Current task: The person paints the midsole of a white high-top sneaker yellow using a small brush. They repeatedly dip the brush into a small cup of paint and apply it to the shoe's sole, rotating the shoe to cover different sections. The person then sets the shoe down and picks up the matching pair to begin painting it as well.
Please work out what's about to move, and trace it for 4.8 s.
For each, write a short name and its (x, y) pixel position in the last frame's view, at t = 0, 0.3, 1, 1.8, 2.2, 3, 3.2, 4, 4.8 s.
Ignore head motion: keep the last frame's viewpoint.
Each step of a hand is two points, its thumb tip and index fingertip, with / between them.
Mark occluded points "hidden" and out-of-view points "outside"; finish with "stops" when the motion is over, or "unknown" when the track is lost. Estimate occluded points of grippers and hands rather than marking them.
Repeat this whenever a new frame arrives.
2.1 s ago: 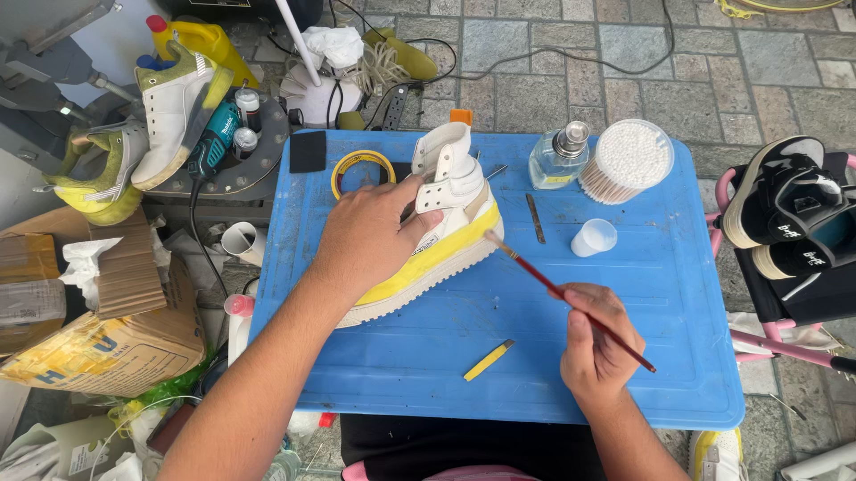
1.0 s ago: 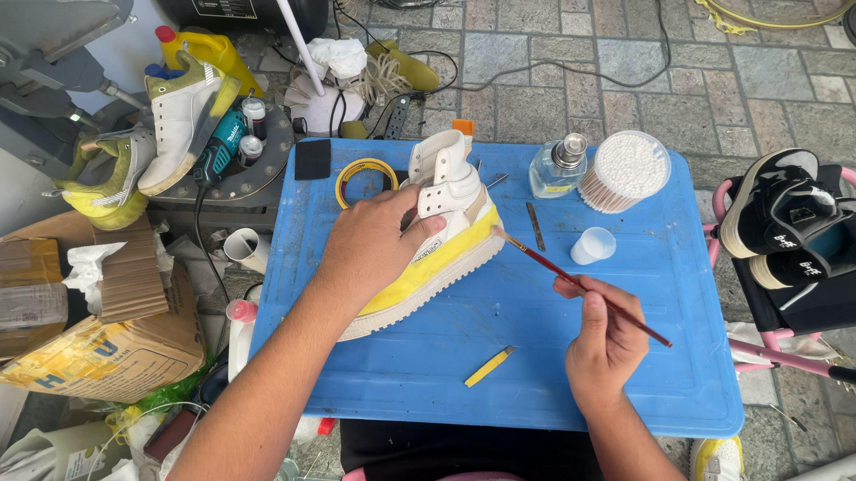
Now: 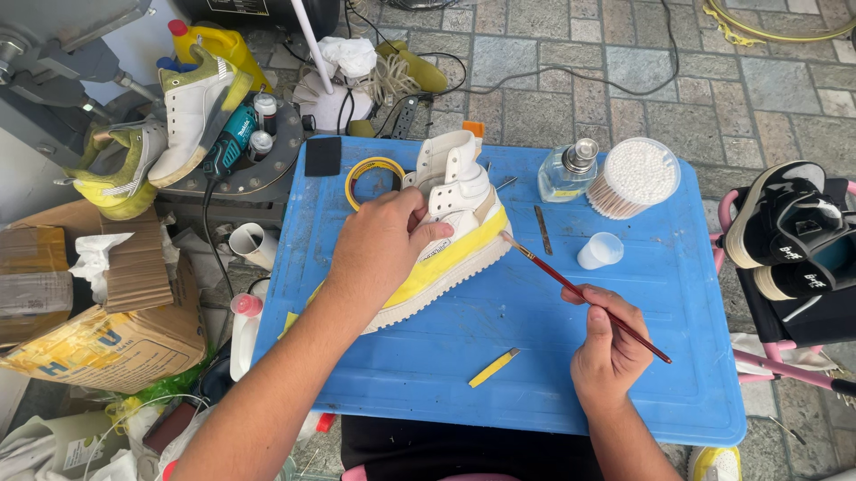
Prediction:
white high-top sneaker with yellow band: (428, 251) (427, 252) (426, 257) (437, 254) (410, 256) (409, 270) (408, 270) (402, 247) (401, 242)
thin red-handled paintbrush: (586, 297) (584, 290) (567, 317) (627, 337) (693, 286) (709, 272) (706, 278) (572, 324) (565, 325)
left hand: (453, 233)/(418, 226) (435, 232)/(413, 220) (436, 215)/(426, 222) (451, 223)/(430, 227) (447, 252)/(425, 254) (462, 296)/(418, 296) (461, 300)/(418, 306) (430, 245)/(408, 270) (415, 235)/(395, 263)
right hand: (597, 304)/(592, 293) (593, 301)/(590, 286) (577, 328)/(572, 315) (654, 353)/(643, 336) (698, 280)/(691, 281) (737, 270)/(717, 273) (739, 279)/(717, 284) (600, 334)/(585, 318) (590, 332)/(572, 322)

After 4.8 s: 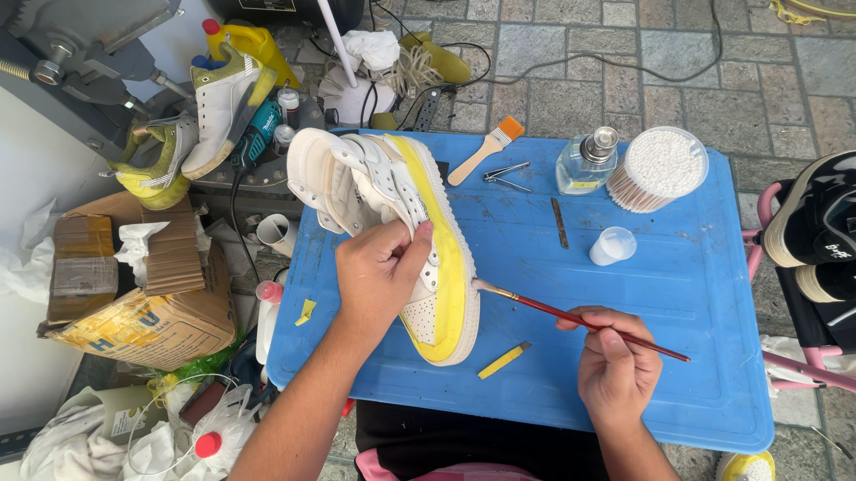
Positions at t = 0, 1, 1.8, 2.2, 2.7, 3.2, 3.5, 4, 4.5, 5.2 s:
white high-top sneaker with yellow band: (415, 234) (407, 231) (404, 234) (400, 232) (405, 234) (394, 237) (398, 247) (405, 248) (405, 241) (399, 235)
thin red-handled paintbrush: (582, 321) (582, 332) (565, 277) (576, 333) (558, 302) (710, 337) (733, 293) (713, 262) (713, 295) (607, 342)
left hand: (428, 227)/(408, 255) (413, 225)/(400, 253) (411, 228)/(398, 256) (405, 224)/(394, 252) (413, 220)/(396, 250) (427, 229)/(407, 256) (436, 238)/(421, 264) (443, 236)/(430, 258) (445, 229)/(429, 254) (424, 215)/(411, 246)
right hand: (608, 329)/(590, 319) (611, 344)/(593, 331) (592, 292)/(575, 277) (600, 342)/(584, 328) (581, 320)/(569, 300) (730, 350)/(717, 332) (743, 293)/(729, 291) (717, 251)/(703, 261) (756, 303)/(733, 307) (634, 351)/(619, 336)

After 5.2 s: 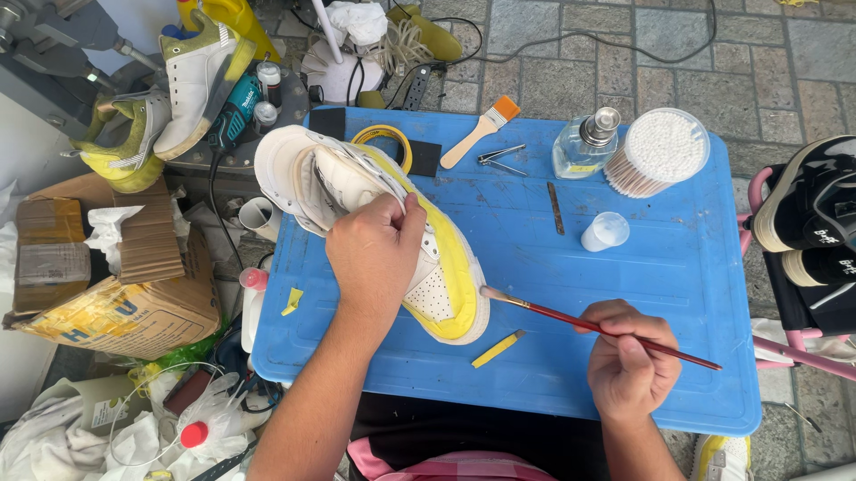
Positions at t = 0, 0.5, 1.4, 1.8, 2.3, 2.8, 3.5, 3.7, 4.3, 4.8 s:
white high-top sneaker with yellow band: (391, 220) (388, 215) (383, 213) stops
thin red-handled paintbrush: (601, 329) (575, 303) (572, 297) (573, 301) (634, 310) (678, 258) (641, 274) (588, 280) (574, 276) (579, 310)
left hand: (416, 199)/(402, 231) (408, 194)/(397, 225) (400, 192)/(386, 228) stops
right hand: (627, 337)/(613, 323) (605, 316)/(589, 303) (605, 314)/(589, 302) (601, 322)/(584, 308) (660, 322)/(646, 313) (686, 254)/(677, 262) (690, 280)/(666, 280) (627, 286)/(608, 278) (607, 288)/(588, 278) (616, 316)/(598, 305)

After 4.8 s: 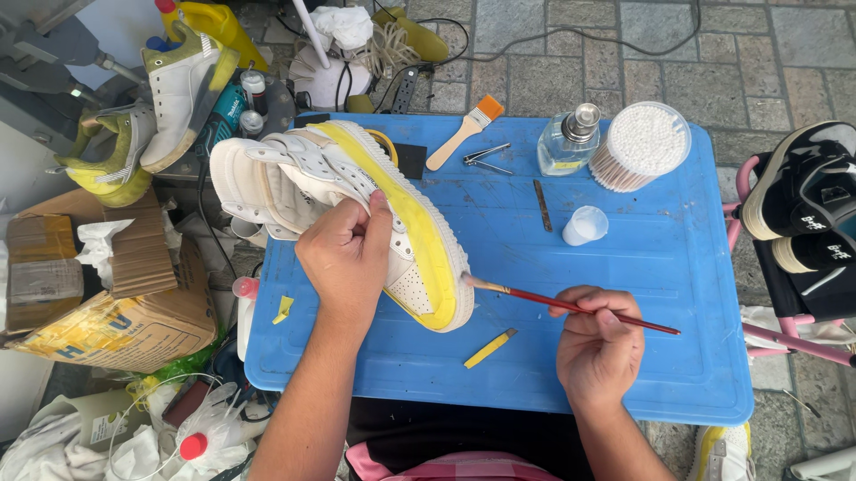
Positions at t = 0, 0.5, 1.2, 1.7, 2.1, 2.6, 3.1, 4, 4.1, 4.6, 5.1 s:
white high-top sneaker with yellow band: (366, 214) (367, 214) (367, 214) (365, 213) (366, 214) (367, 213) (370, 212) (362, 243) stops
thin red-handled paintbrush: (571, 306) (573, 285) (562, 289) (578, 304) (567, 294) (580, 302) (574, 306) (711, 252) (679, 238) (695, 225) (714, 255)
left hand: (382, 197)/(370, 233) (380, 196)/(372, 232) (381, 194)/(372, 231) (376, 195)/(368, 232) (378, 195)/(369, 232) (381, 195)/(371, 232) (383, 193)/(373, 232) (392, 217)/(383, 243) (393, 216)/(386, 242) (412, 227)/(387, 249) (369, 310)/(357, 265)
right hand: (607, 311)/(589, 301) (608, 293)/(590, 286) (602, 296)/(582, 290) (614, 307)/(596, 301) (604, 300)/(585, 294) (616, 311)/(597, 305) (615, 316)/(596, 308) (716, 241)/(708, 243) (673, 225)/(669, 234) (703, 213)/(688, 224) (763, 257)/(731, 264)

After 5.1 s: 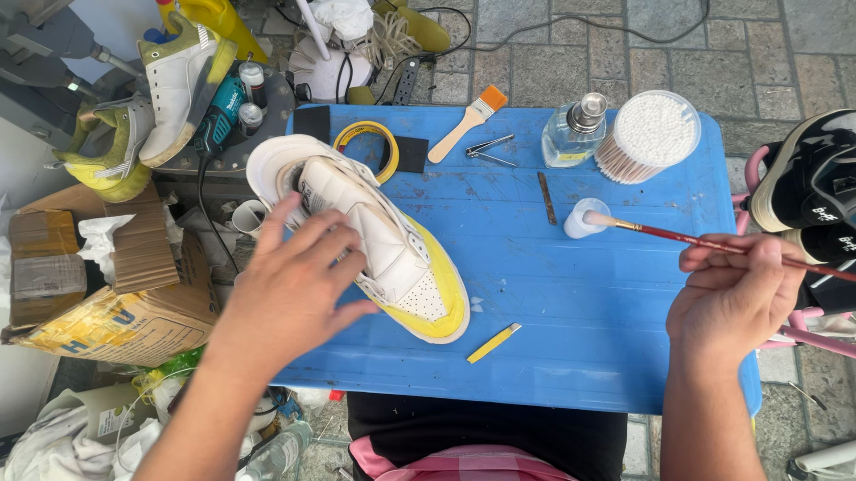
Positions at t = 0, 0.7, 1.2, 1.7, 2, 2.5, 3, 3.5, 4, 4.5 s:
white high-top sneaker with yellow band: (368, 240) (358, 263) (354, 269) (353, 269) (353, 268) (352, 269) (352, 268) (353, 267) (359, 264) (363, 263)
thin red-handled paintbrush: (722, 247) (603, 282) (575, 283) (591, 298) (585, 280) (597, 307) (602, 353) (584, 388) (557, 389) (615, 355)
left hand: (371, 305)/(358, 259) (298, 295)/(317, 275) (309, 306)/(316, 289) (374, 330)/(372, 302) (370, 320)/(376, 303) (369, 317)/(376, 302) (362, 317)/(376, 301) (366, 314)/(378, 299) (381, 309)/(393, 290) (393, 303)/(399, 288)
right hand: (774, 249)/(740, 257) (648, 280)/(625, 279) (608, 283)/(586, 280) (620, 301)/(602, 296) (613, 280)/(594, 277) (627, 306)/(607, 302) (620, 353)/(603, 346) (587, 389)/(584, 374) (558, 394)/(557, 380) (634, 363)/(622, 350)

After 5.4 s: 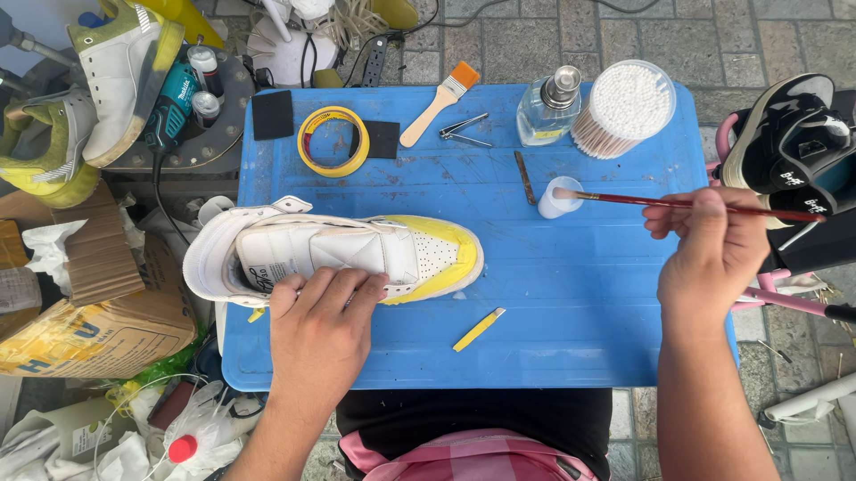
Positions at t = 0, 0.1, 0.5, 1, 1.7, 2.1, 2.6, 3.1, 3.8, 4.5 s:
white high-top sneaker with yellow band: (334, 253) (336, 251) (338, 253) (340, 254) (338, 251) (341, 244) (339, 232) (335, 226) (333, 227) (331, 259)
thin red-handled paintbrush: (689, 204) (698, 214) (595, 257) (577, 318) (575, 305) (536, 345) (560, 319) (573, 298) (585, 279) (650, 222)
left hand: (370, 296)/(379, 277) (371, 294)/(380, 275) (374, 294)/(384, 276) (378, 290)/(385, 274) (369, 293)/(382, 272) (376, 277)/(385, 258) (368, 259)/(380, 245) (370, 244)/(376, 233) (364, 249)/(375, 240) (365, 304)/(376, 288)
right hand: (713, 195)/(693, 204) (728, 210)/(705, 214) (629, 253)/(610, 255) (596, 321)/(587, 311) (595, 311)/(583, 297) (542, 360)/(542, 340) (576, 329)/(567, 314) (593, 309)/(583, 295) (614, 285)/(599, 275) (650, 208)/(643, 219)

